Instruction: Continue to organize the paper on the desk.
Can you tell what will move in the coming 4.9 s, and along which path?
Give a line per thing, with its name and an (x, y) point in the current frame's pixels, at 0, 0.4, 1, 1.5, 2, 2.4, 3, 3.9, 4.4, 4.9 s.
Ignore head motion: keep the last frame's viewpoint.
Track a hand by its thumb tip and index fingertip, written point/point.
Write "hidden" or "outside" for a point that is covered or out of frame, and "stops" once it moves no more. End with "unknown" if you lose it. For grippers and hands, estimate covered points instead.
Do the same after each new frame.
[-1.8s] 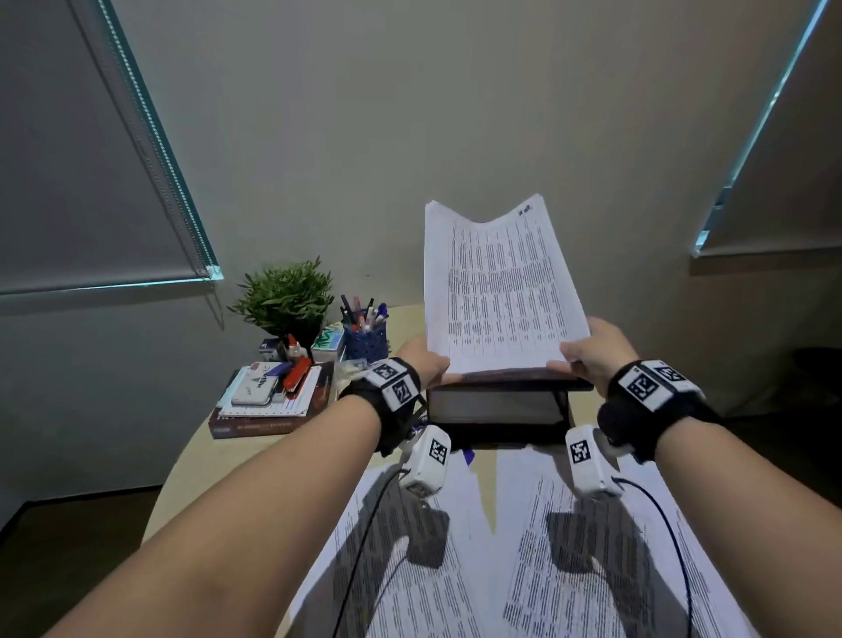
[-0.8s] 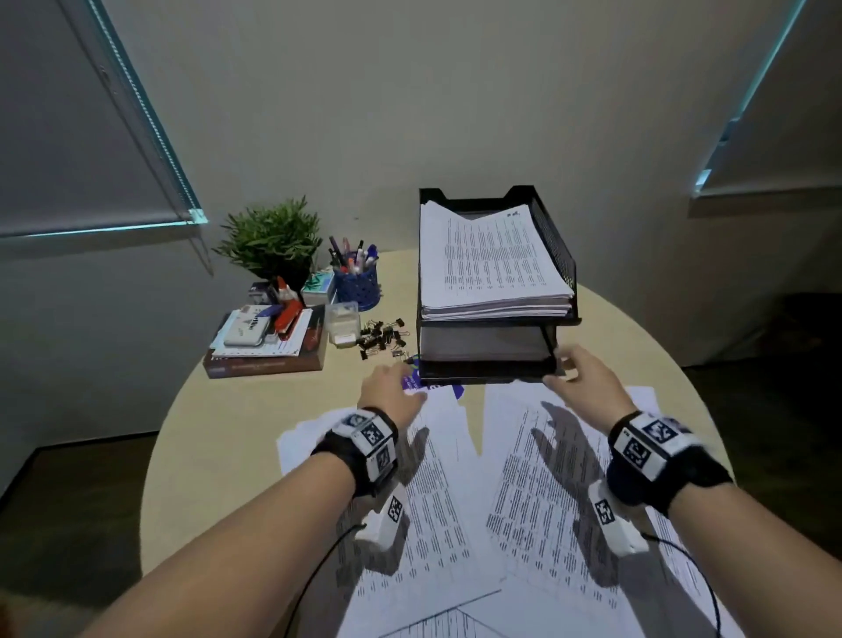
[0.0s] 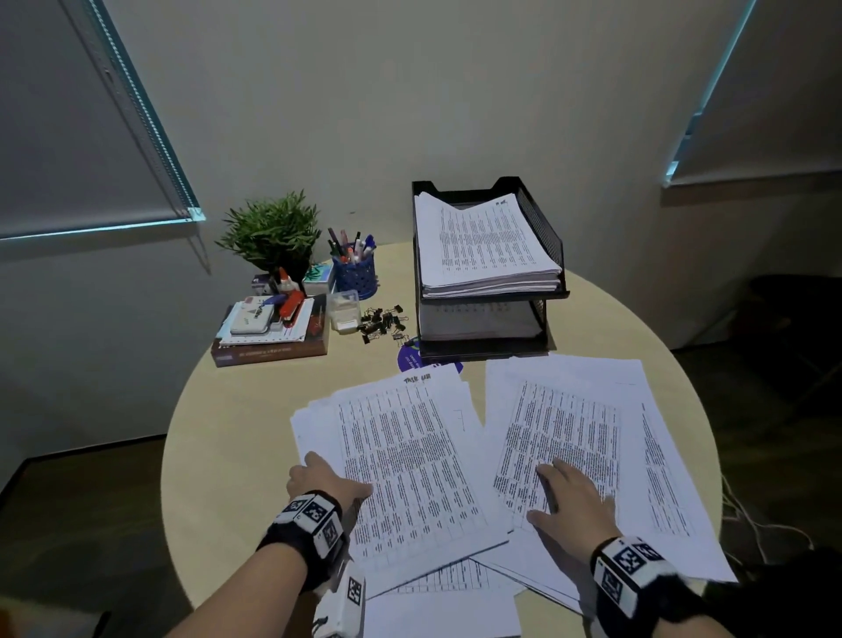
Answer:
thin stack of printed sheets with handwritten heading: (407, 467) (417, 482) (468, 516) (473, 514) (475, 520) (472, 513) (459, 496) (470, 482) (503, 480) (533, 447)
left hand: (372, 483)/(312, 463) (371, 484)/(330, 444) (376, 475)/(335, 446) (358, 479)/(356, 455) (386, 469)/(371, 454) (381, 466)/(368, 447) (396, 456)/(398, 445) (399, 452)/(399, 435) (428, 452)/(422, 435) (451, 433)/(446, 419)
right hand: (525, 505)/(537, 458) (521, 507)/(516, 497) (535, 505)/(545, 499) (542, 501)/(561, 492) (535, 494)/(548, 500) (541, 504)/(535, 502) (573, 475)/(622, 452) (620, 493)/(588, 427) (597, 482)/(577, 445) (598, 483)/(579, 452)

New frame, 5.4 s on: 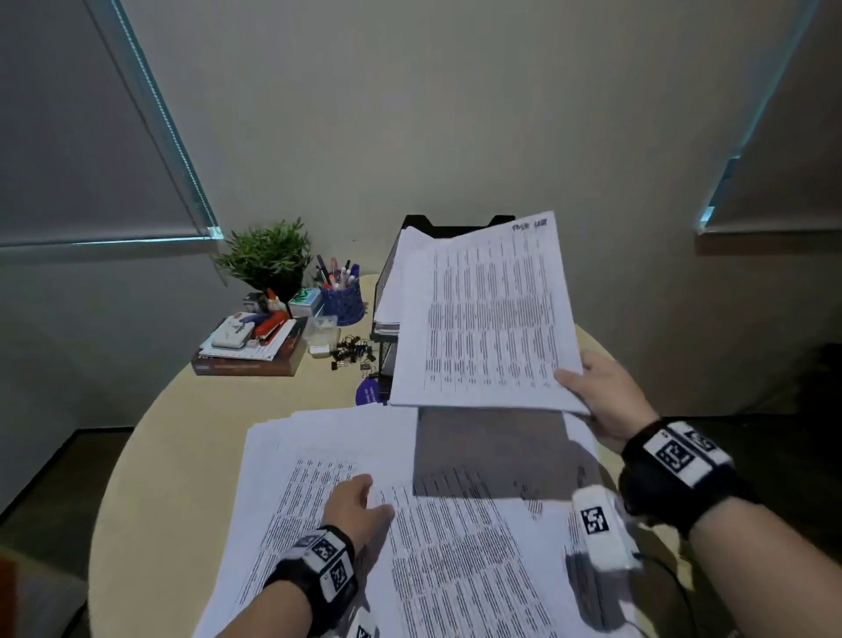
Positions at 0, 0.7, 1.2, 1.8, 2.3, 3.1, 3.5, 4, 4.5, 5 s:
thin stack of printed sheets with handwritten heading: (487, 316) (445, 281) stops
stack of printed paper sheets: (460, 559) (460, 559) (460, 559) (460, 559) (460, 570) (451, 556) (449, 576) (444, 564) (448, 574) (421, 555)
left hand: (391, 505)/(369, 484) (402, 506)/(388, 475) (401, 502)/(382, 460) (402, 536)/(380, 488) (381, 527)/(361, 499) (373, 512)/(379, 500) (362, 543)/(372, 510) (357, 544)/(366, 544) (389, 527)/(379, 499) (366, 517)/(355, 504)
right hand: (554, 375)/(543, 363) (487, 292)/(505, 269) (467, 317)/(478, 319) (502, 491)/(508, 452) (502, 544)/(526, 483) (534, 548)/(555, 552) (537, 527)/(531, 524) (537, 512)/(563, 500) (526, 484)/(543, 525) (546, 536)/(590, 508)

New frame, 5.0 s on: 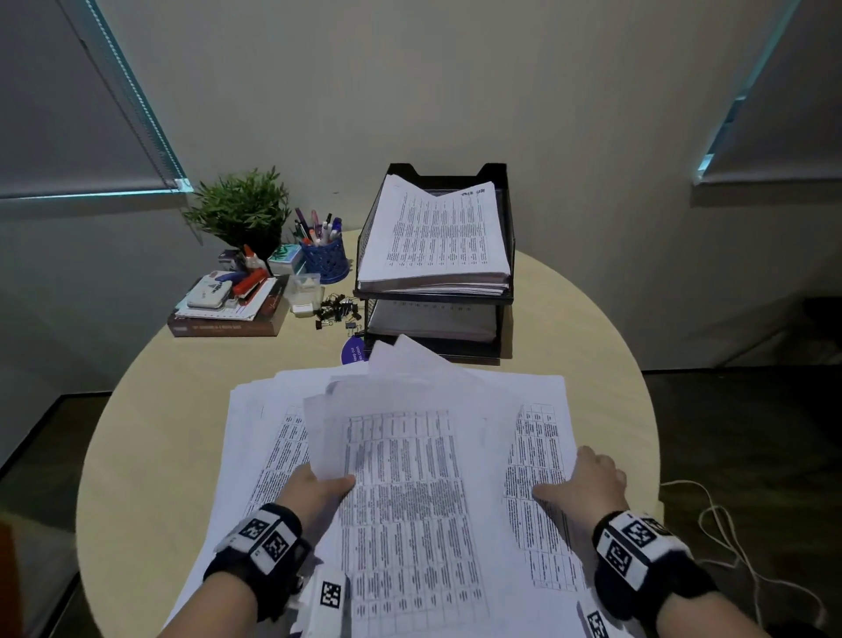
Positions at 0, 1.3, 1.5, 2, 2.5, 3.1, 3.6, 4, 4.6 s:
stack of printed paper sheets: (410, 506) (342, 504) (334, 504) (318, 492) (397, 506) (411, 507) (415, 501) (397, 507) (338, 471)
left hand: (355, 473)/(344, 461) (275, 474)/(289, 449) (271, 474)/(281, 441) (267, 459)/(276, 438) (307, 481)/(309, 463) (324, 470)/(331, 457) (269, 442)/(266, 431) (296, 450)/(288, 437) (279, 455)/(284, 434)
right hand: (533, 486)/(575, 459) (601, 391)/(589, 375) (586, 382)/(578, 365) (526, 413)/(513, 402) (461, 492)/(487, 476) (455, 507)/(473, 500) (466, 502)/(479, 491) (448, 508)/(458, 494) (432, 460)/(460, 465)

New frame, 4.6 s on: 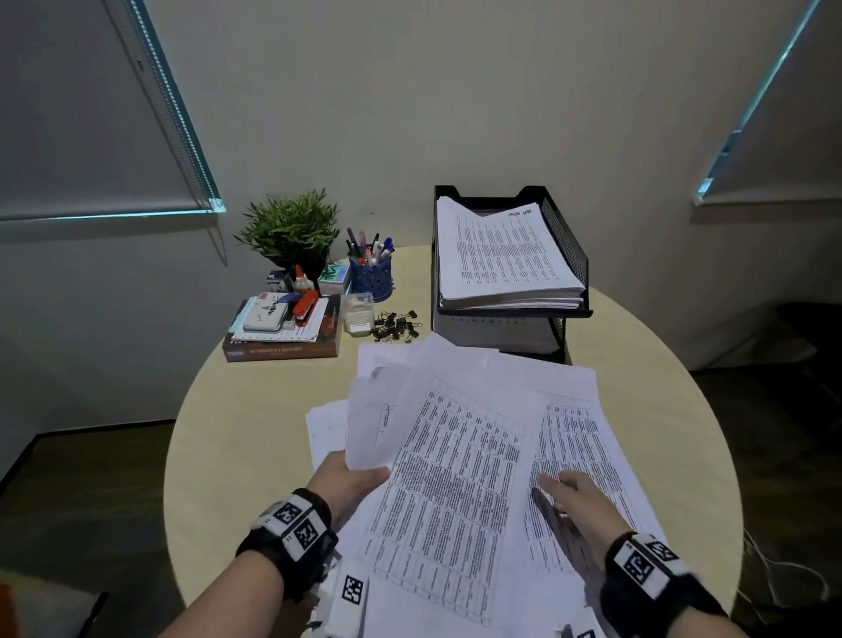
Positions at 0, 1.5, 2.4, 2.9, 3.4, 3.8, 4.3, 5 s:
stack of printed paper sheets: (447, 487) (498, 335) (488, 362) (487, 376) (492, 364) (493, 375) (492, 374) (517, 458)
left hand: (390, 476)/(386, 454) (433, 330)/(421, 306) (452, 339)/(429, 309) (455, 345)/(432, 311) (452, 313)/(431, 290) (447, 388)/(437, 364) (451, 421)/(433, 410) (449, 557)/(477, 530)
right hand: (537, 469)/(552, 473) (565, 329)/(572, 306) (576, 289)/(565, 286) (590, 254)/(577, 291) (541, 363)/(544, 336) (517, 401)/(523, 381) (517, 422)/(538, 437) (548, 489)/(587, 477)

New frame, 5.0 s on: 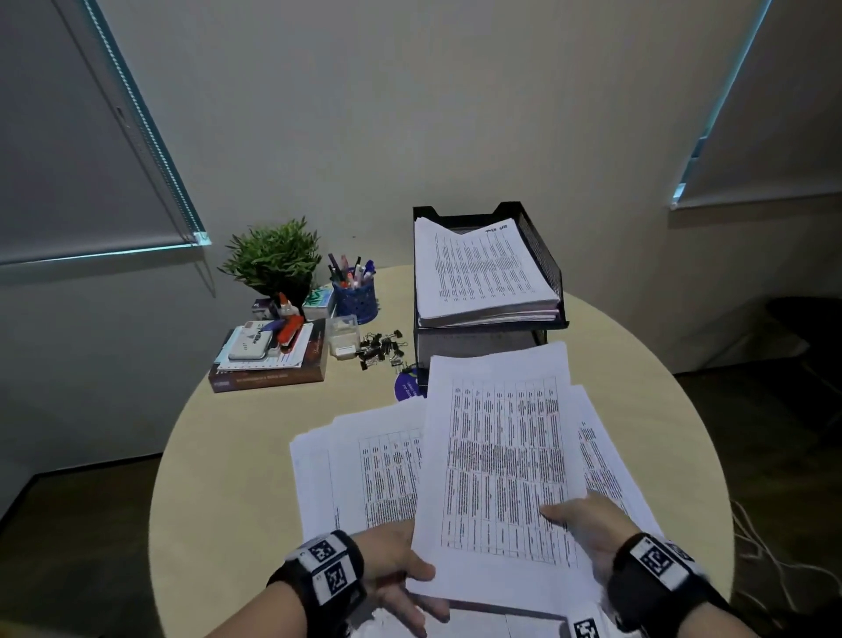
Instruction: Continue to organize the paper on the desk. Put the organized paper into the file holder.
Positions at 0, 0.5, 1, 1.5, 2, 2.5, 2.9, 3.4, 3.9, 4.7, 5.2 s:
stack of printed paper sheets: (500, 474) (483, 383) (482, 353) (477, 350) (477, 350) (477, 350) (477, 350) (477, 350) (477, 350) (477, 350) hidden
thick stack of printed paper sheets: (388, 487) (388, 487) (388, 487) (388, 487) (475, 503) (469, 541) (471, 541) (463, 537) (455, 538) (434, 523) (441, 501)
left hand: (434, 580)/(462, 550) (426, 437)/(438, 404) (425, 374)/(419, 364) (418, 402)/(403, 399) (367, 502)/(328, 487) (389, 544)/(377, 506) (408, 531)/(368, 490) (381, 529)/(350, 493) (398, 500)/(359, 502) (400, 494)/(380, 501) (390, 480)/(392, 454)
right hand: (533, 504)/(575, 489) (544, 432)/(532, 418) (535, 365)/(530, 355) (545, 395)/(559, 395) (567, 514)/(614, 485) (545, 556)/(626, 509) (569, 546)/(628, 521) (538, 540)/(594, 512) (514, 534)/(560, 507) (484, 529)/(510, 513) (498, 479)/(504, 462)

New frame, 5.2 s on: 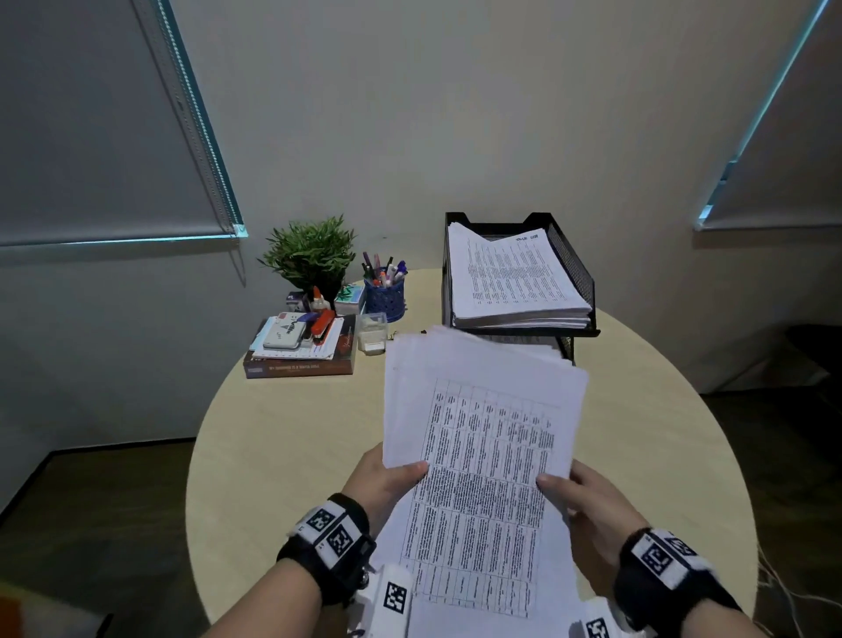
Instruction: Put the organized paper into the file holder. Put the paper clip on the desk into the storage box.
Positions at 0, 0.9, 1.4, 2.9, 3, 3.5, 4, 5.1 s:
thick stack of printed paper sheets: (482, 489) (489, 387) (495, 374) (516, 488) (523, 494) (531, 419) (522, 353) (523, 348)
left hand: (426, 469)/(428, 444) (419, 379)/(422, 362) (438, 389)/(426, 363) (480, 531)/(466, 508) (477, 567)/(476, 526) (470, 494)/(477, 465) (468, 376)/(471, 360) (420, 407)/(419, 404)
right hand: (532, 474)/(535, 461) (561, 393)/(545, 377) (540, 387)/(541, 372) (552, 532)/(554, 519) (554, 538)/(560, 526) (569, 457)/(555, 432) (565, 377)/(555, 368) (519, 418)/(525, 418)

